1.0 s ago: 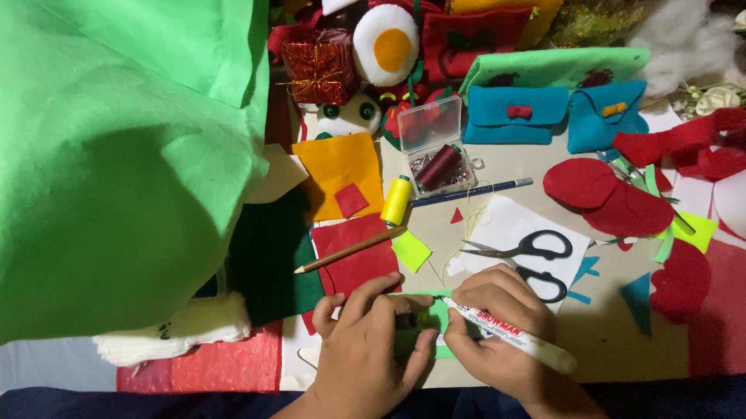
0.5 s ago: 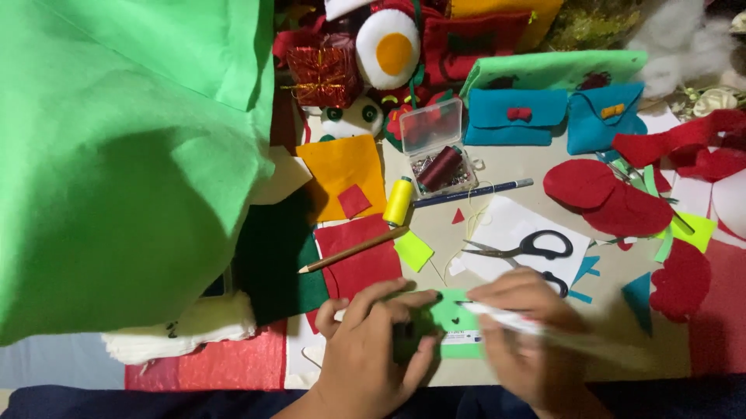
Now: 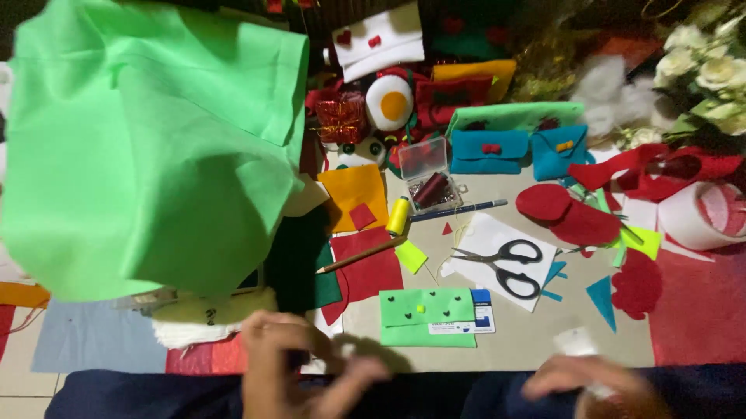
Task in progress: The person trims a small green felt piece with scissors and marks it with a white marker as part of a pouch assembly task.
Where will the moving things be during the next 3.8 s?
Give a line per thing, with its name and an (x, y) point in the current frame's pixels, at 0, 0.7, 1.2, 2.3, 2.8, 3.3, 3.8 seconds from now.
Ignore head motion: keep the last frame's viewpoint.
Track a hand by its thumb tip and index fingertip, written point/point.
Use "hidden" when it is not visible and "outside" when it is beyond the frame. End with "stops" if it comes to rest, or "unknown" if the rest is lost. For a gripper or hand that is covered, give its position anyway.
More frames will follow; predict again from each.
white Snowman marker: (586, 363) outside (554, 326) (543, 347) (547, 350) (545, 352) (542, 354)
left hand: (390, 368)/(326, 351) outside (484, 413)/(454, 359) (467, 396)/(459, 354) stops
right hand: (603, 384)/(536, 393) outside (504, 325)/(511, 318) (496, 335)/(495, 324) stops

